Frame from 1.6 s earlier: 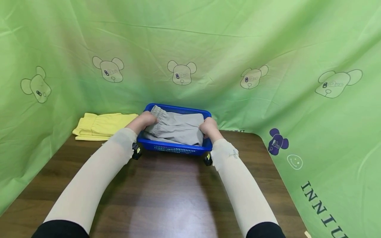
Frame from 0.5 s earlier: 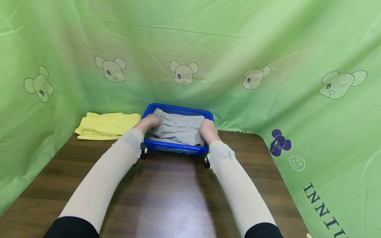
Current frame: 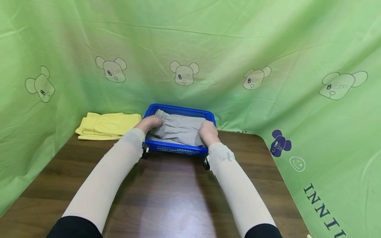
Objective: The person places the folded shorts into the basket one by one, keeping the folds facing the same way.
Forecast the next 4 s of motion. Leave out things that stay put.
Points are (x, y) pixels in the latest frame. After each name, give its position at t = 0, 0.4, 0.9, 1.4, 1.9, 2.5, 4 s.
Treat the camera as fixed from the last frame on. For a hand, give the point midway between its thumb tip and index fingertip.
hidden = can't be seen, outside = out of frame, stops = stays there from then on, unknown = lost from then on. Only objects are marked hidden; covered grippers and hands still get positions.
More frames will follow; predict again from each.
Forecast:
left hand: (163, 122) (164, 122) (162, 119) (162, 118) (160, 116) (154, 121) (138, 128)
right hand: (207, 129) (207, 130) (207, 131) (205, 131) (205, 131) (204, 131) (193, 133)

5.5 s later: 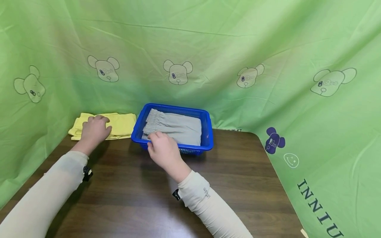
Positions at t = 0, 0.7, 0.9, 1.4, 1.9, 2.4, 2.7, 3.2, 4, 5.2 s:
folded yellow shorts: (102, 126) (103, 126) (102, 126) (103, 127) (103, 130) (104, 133) (103, 137) (104, 140) (105, 144) (106, 151)
left hand: (111, 124) (110, 125) (110, 127) (110, 130) (110, 134) (109, 138) (108, 142) (106, 147) (106, 149) (108, 157)
right hand: (151, 141) (140, 152) (138, 155) (138, 158) (135, 161) (131, 161) (130, 159) (124, 160) (120, 165) (119, 172)

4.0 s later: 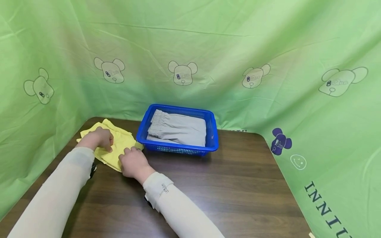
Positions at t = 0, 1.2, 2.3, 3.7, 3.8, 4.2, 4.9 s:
folded yellow shorts: (111, 144) (111, 151) (115, 157) (123, 166) (124, 166) (129, 167) (139, 168)
left hand: (112, 149) (114, 157) (118, 165) (131, 174) (133, 174) (138, 175) (149, 174)
right hand: (125, 165) (124, 172) (132, 179) (148, 183) (149, 182) (155, 181) (167, 180)

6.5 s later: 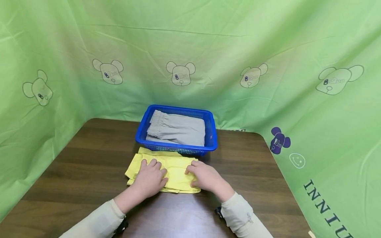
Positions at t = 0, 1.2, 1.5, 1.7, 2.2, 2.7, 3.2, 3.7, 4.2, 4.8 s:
folded yellow shorts: (164, 171) (175, 172) stops
left hand: (168, 179) (168, 168) (164, 165) (162, 164) (157, 162) (153, 161) (155, 163) (156, 165) (156, 168) (159, 170)
right hand: (193, 182) (201, 179) (201, 178) (201, 176) (204, 171) (211, 167) (211, 171) (208, 174) stops

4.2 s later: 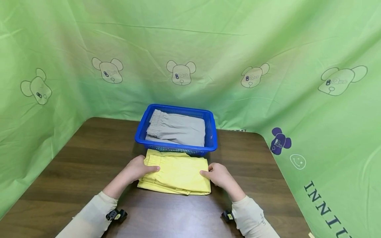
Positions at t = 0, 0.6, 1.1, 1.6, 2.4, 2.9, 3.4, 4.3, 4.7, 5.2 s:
folded yellow shorts: (175, 173) (176, 172) (176, 172) (176, 172) (174, 173) (174, 170) (174, 168) (174, 162) (174, 158) (175, 153)
left hand: (156, 168) (158, 170) (157, 169) (155, 165) (157, 166) (155, 163) (151, 160) (151, 152) (152, 149) (154, 143)
right hand: (208, 175) (207, 174) (206, 173) (205, 172) (205, 171) (205, 168) (206, 166) (209, 158) (210, 156) (210, 151)

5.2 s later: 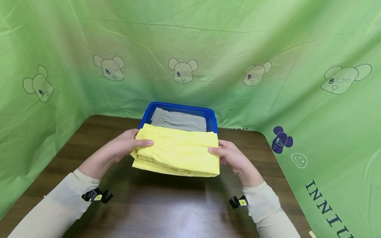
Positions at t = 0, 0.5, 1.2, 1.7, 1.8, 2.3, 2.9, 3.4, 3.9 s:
folded yellow shorts: (177, 151) (178, 143) (178, 133) (180, 124) (180, 123) (180, 119) (180, 117) (179, 117) (179, 120)
left hand: (155, 141) (157, 134) (159, 123) (161, 115) (161, 113) (161, 109) stops
right hand: (212, 149) (212, 142) (211, 132) (212, 122) (212, 121) (210, 118) (208, 117) (207, 117) (207, 120)

